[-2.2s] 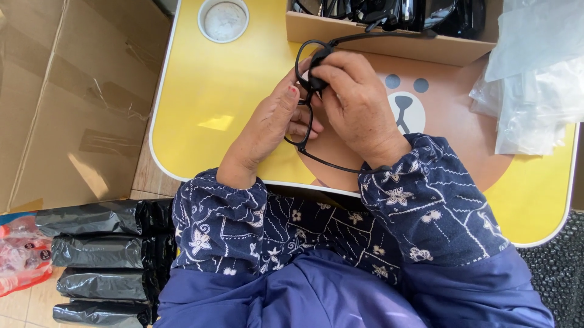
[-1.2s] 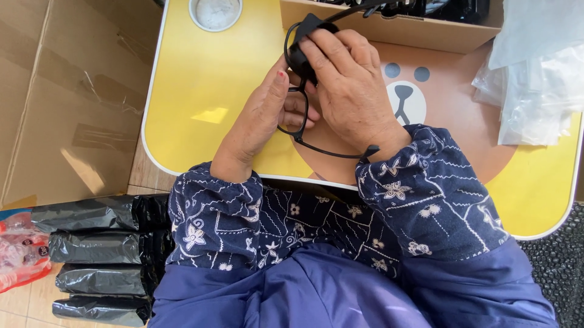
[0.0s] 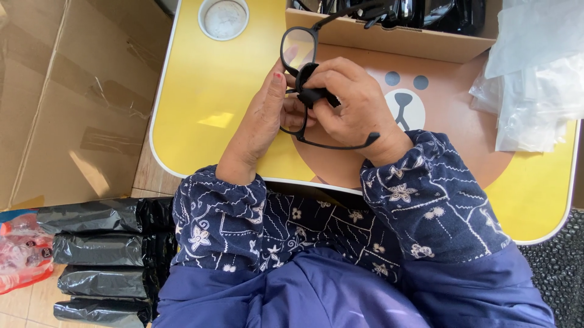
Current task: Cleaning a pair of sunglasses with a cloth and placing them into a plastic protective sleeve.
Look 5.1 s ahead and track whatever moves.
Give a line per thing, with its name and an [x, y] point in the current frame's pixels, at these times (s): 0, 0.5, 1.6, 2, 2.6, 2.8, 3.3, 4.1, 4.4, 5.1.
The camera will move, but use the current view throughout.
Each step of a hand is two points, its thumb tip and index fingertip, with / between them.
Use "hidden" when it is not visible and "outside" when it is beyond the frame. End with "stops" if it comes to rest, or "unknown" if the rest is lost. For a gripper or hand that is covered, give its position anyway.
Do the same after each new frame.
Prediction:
black-framed glasses: [297, 83] [297, 80] [274, 68] [262, 63] [264, 63] [273, 65] [299, 79] [295, 79] [293, 77] [284, 54]
black cleaning cloth: [312, 89] [302, 95] [319, 80] [332, 87] stops
left hand: [281, 73]/[300, 52] [281, 72]/[293, 46] [249, 60]/[261, 34] [233, 58]/[242, 29] [238, 59]/[246, 30] [249, 60]/[253, 29] [282, 76]/[293, 41] [268, 71]/[287, 43] [261, 69]/[284, 38] [275, 74]/[265, 28]
right hand: [323, 98]/[308, 87] [316, 107]/[305, 99] [320, 99]/[314, 78] [320, 98]/[317, 84] [313, 104]/[303, 103] [312, 101]/[307, 103] [312, 92]/[320, 103] [348, 79]/[341, 49] [309, 98]/[301, 93] [303, 104]/[306, 94]

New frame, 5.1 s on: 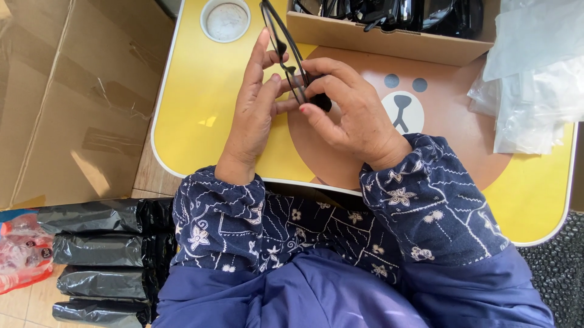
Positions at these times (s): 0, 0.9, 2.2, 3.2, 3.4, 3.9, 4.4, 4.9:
black-framed glasses: [286, 56] [263, 65] [303, 95] [295, 90] [297, 92] [300, 97] [300, 99] [296, 95]
black cleaning cloth: [319, 96] [316, 86] [325, 65] [320, 73] [310, 78] [319, 71] [311, 78] [321, 91]
left hand: [277, 76]/[267, 31] [254, 62]/[259, 46] [303, 90]/[310, 70] [286, 76]/[296, 60] [290, 77]/[303, 63] [296, 85]/[309, 72] [297, 87]/[305, 64] [289, 81]/[296, 58]
right hand: [304, 105]/[307, 95] [330, 69]/[317, 73] [330, 76]/[319, 71] [322, 75]/[320, 72] [317, 81]/[315, 77] [323, 78]/[312, 66] [313, 81]/[312, 75] [321, 91]/[316, 91]

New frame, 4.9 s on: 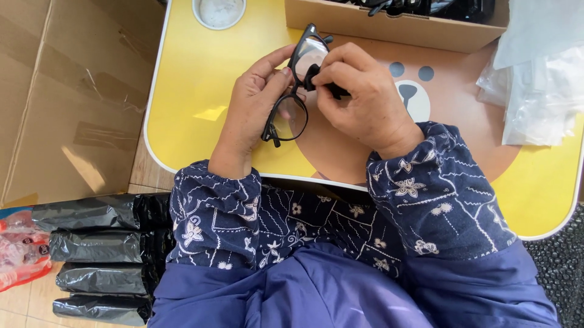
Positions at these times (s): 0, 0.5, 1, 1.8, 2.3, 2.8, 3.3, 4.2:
black-framed glasses: [296, 87] [298, 89] [294, 85] [293, 85] [287, 77] [285, 71] [281, 69] [281, 65]
black cleaning cloth: [323, 82] [314, 62] [307, 74] [319, 58] [352, 75] [360, 80] [353, 80] [382, 87]
left hand: [289, 71]/[296, 47] [293, 75]/[302, 50] [287, 69]/[294, 44] [288, 71]/[295, 45] [280, 61]/[286, 35] [277, 57]/[280, 34] [275, 56]/[274, 34] [276, 51]/[272, 29]
right hand: [323, 82]/[317, 82] [319, 66]/[311, 56] [315, 82]/[307, 79] [324, 74]/[305, 62] [368, 87]/[350, 78] [363, 98]/[358, 83] [354, 98]/[351, 84] [372, 113]/[378, 88]

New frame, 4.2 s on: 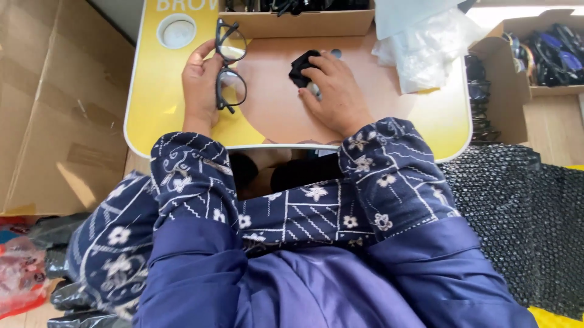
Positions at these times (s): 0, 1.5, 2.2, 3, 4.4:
black-framed glasses: [227, 66] [229, 69] [260, 59] [259, 64] [311, 55]
black cleaning cloth: [304, 69] [308, 69] [301, 76] [242, 77] [330, 43]
left hand: [220, 54]/[216, 41] [220, 58]/[215, 47] [253, 50]/[253, 35] [255, 56]/[256, 44] [301, 35]/[310, 40]
right hand: [302, 90]/[303, 72] [306, 88]/[307, 68] [304, 91]/[308, 83] [257, 115]/[247, 99] [368, 43]/[378, 16]

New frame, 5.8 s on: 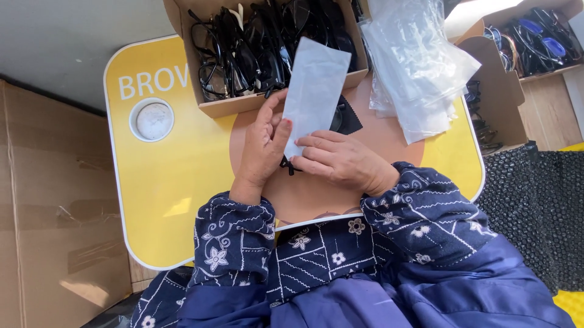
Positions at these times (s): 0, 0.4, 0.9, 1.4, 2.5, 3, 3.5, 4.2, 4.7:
black-framed glasses: [291, 164] [314, 136] [308, 138] [311, 148] [291, 154] [288, 161] [288, 161] [280, 167] [278, 159]
frosted plastic sleeve: [314, 94] [288, 117] [225, 168] [213, 173] [204, 157] [197, 154] [203, 158] [221, 167] [233, 167]
left hand: [287, 119]/[288, 94] [260, 136]/[264, 129] [233, 202]/[217, 180] [247, 213]/[234, 200] [238, 180]/[239, 180] [231, 170]/[231, 170] [245, 170]/[242, 169] [266, 173]/[263, 171] [273, 186]/[248, 144]
right hand: [309, 159]/[294, 157] [335, 130]/[320, 114] [325, 132]/[312, 113] [330, 142]/[326, 131] [310, 157]/[308, 150] [307, 162]/[305, 155] [307, 160]/[304, 152] [297, 166]/[294, 155] [307, 166]/[295, 142]

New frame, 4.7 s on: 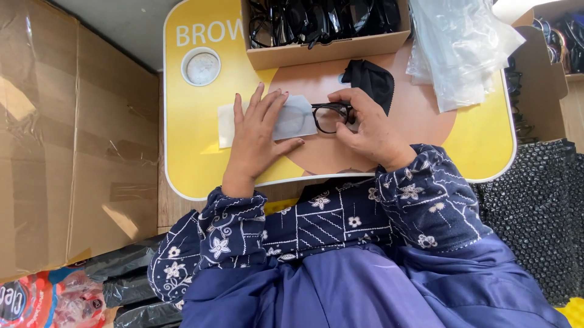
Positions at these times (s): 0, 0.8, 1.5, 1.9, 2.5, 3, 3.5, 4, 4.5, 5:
black-framed glasses: [312, 112] [313, 102] [299, 108] [277, 116] [266, 118] [260, 118] [285, 118] [296, 114] [302, 113] [302, 112]
frosted plastic sleeve: [267, 121] [267, 118] [267, 117] [265, 119] [267, 119] [267, 119] [292, 116] [302, 114] stops
left hand: [303, 140]/[287, 95] [301, 130]/[287, 94] [300, 128]/[287, 95] [302, 130]/[291, 98] [305, 134]/[295, 100] [241, 113]/[225, 95] [262, 119]/[265, 104] [272, 119]/[268, 100] [285, 124]/[274, 97] [275, 117]/[264, 92]
right hand: [339, 122]/[331, 96] [344, 107]/[342, 83] [332, 112]/[332, 87] [316, 120]/[311, 94] [322, 122]/[310, 92] [317, 119]/[312, 97] [314, 119]/[306, 95] [340, 119]/[354, 90] [358, 127]/[374, 96] [359, 127]/[376, 95]

